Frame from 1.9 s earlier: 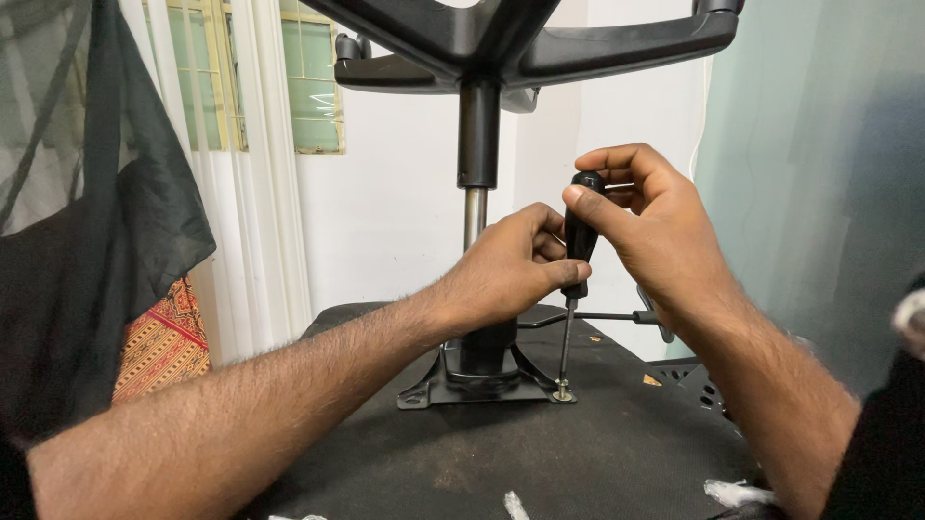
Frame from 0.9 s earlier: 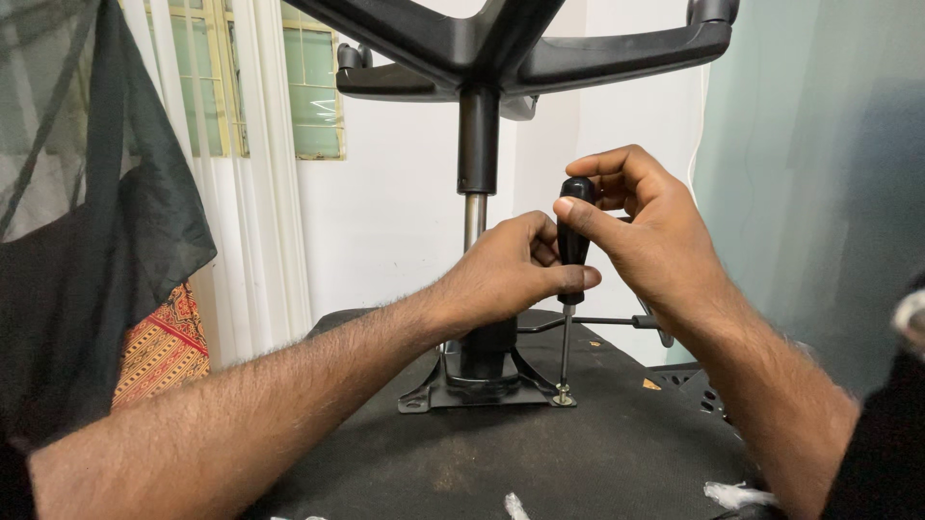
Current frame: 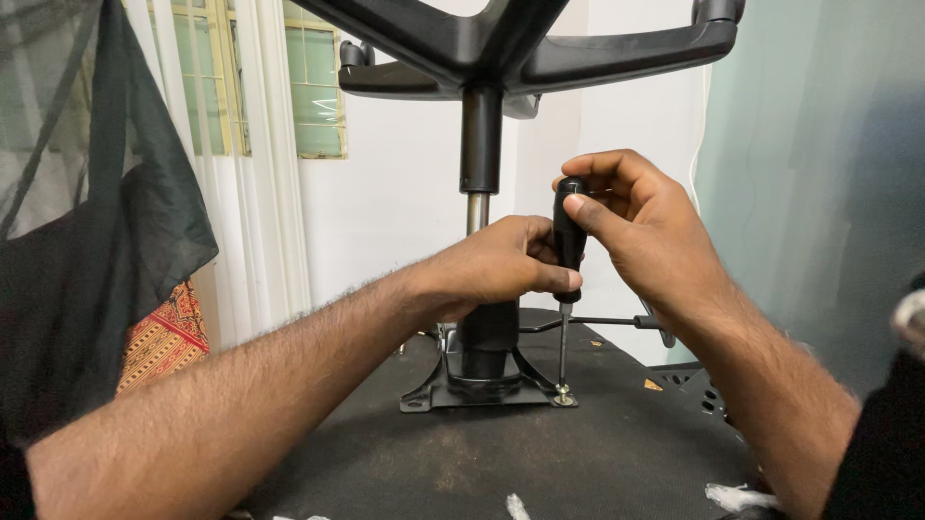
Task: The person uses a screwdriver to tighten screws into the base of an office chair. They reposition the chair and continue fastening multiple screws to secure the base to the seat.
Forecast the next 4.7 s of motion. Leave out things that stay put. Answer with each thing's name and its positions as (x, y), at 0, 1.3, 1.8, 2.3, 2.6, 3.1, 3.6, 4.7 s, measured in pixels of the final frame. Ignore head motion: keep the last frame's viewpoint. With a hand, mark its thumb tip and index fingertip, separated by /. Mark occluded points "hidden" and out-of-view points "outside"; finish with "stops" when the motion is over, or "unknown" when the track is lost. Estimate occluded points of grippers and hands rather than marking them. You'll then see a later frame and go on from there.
left hand: (581, 275)/(573, 265) (579, 257)/(575, 252) (584, 265)/(569, 258) (579, 252)/(570, 250) (575, 239)/(573, 244) (581, 253)/(576, 254) (577, 248)/(574, 250) (570, 236)/(574, 249)
right hand: (578, 201)/(569, 178) (575, 196)/(564, 178) (565, 207)/(568, 182) (563, 206)/(568, 178) (569, 205)/(567, 179) (557, 207)/(568, 178) (573, 200)/(574, 175) (580, 195)/(568, 174)

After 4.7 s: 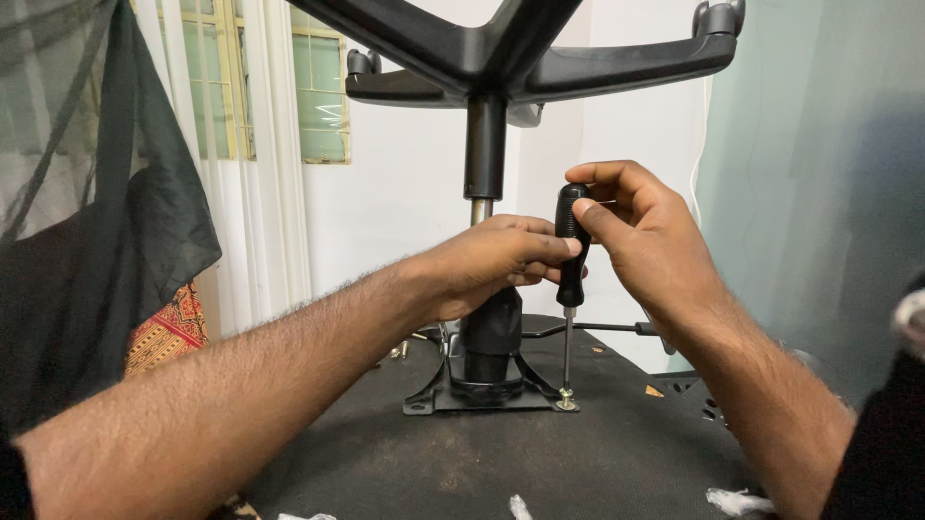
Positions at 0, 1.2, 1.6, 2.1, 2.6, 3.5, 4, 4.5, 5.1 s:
black-handled screwdriver: (571, 285) (575, 287) (574, 286) (567, 289) (569, 288) (588, 293) (616, 308) (626, 312) (635, 315)
left hand: (574, 245)/(578, 258) (577, 258)/(573, 258) (580, 265)/(571, 266) (578, 260)/(582, 276) (586, 266)/(570, 266) (596, 317)/(573, 298) (570, 421)/(552, 389) (566, 408)/(560, 407) (570, 404)/(566, 401)
right hand: (584, 204)/(573, 185) (572, 208)/(573, 183) (575, 209)/(573, 184) (587, 207)/(569, 182) (575, 210)/(575, 188) (597, 227)/(591, 200) (639, 238)/(636, 211) (648, 241)/(644, 217) (662, 246)/(660, 221)

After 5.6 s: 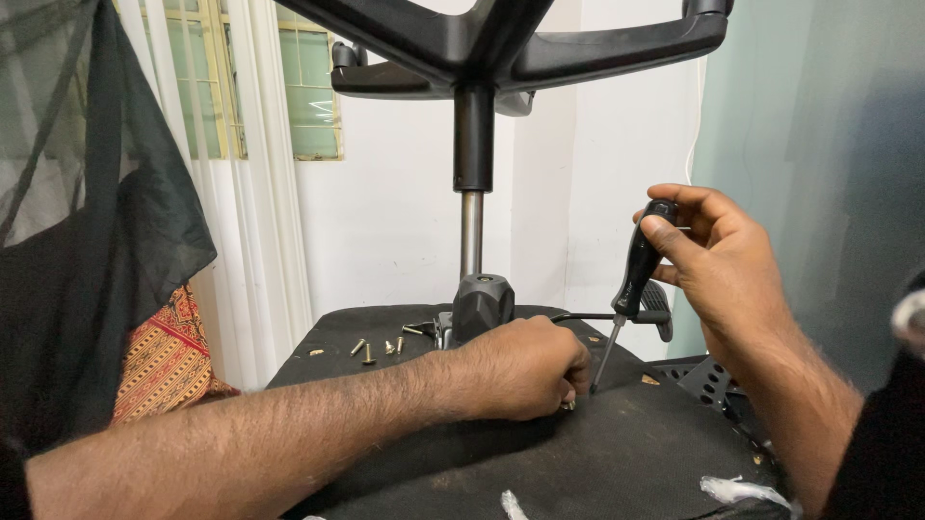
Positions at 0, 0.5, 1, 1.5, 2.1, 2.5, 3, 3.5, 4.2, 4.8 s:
black-handled screwdriver: (627, 298) (634, 300) (619, 301) (612, 294) (605, 301) (598, 300) (587, 301) (586, 306) (582, 306) (578, 279)
brass screw with washer: (568, 402) (583, 377) (554, 280) (546, 279) (542, 291) (533, 301) (524, 303) (478, 291) (356, 333) (380, 349)
left hand: (568, 397)/(566, 394) (584, 386)/(583, 381) (544, 282)/(549, 278) (535, 289)/(541, 285) (531, 294)/(531, 296) (521, 307)/(522, 306) (518, 308)/(526, 312) (464, 292)/(489, 294) (348, 335)/(351, 333) (376, 341)/(375, 340)
right hand: (655, 227)/(653, 202) (628, 248)/(625, 235) (561, 276)/(557, 292) (559, 266)/(556, 266) (551, 284)/(546, 292) (542, 297)/(538, 305) (531, 312)/(525, 306) (524, 312)/(530, 312) (523, 308)/(530, 310) (526, 262)/(526, 260)

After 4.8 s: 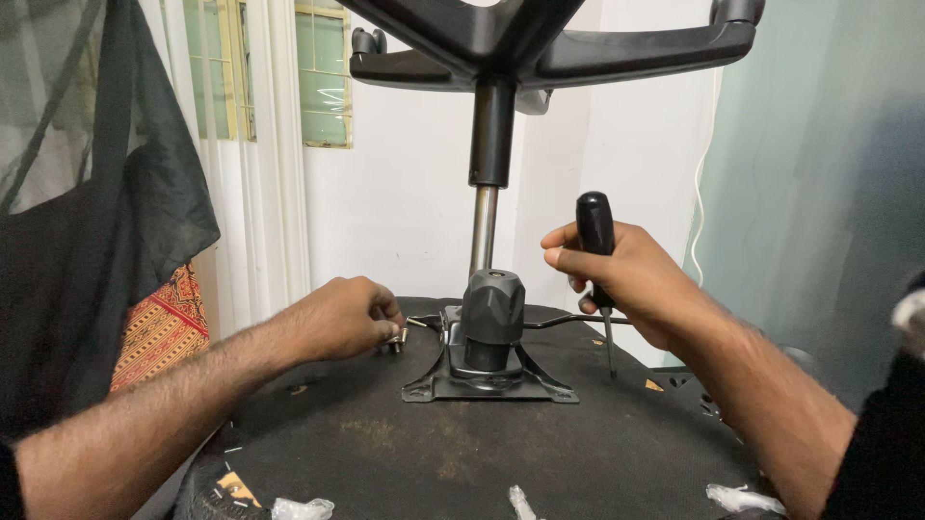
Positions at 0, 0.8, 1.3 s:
black-handled screwdriver: (601, 280) (524, 212) (527, 212)
left hand: (393, 329)/(391, 328) (546, 308)/(495, 266) (537, 307)/(504, 274)
right hand: (549, 259)/(548, 257) (496, 157)/(485, 178) (499, 153)/(493, 179)

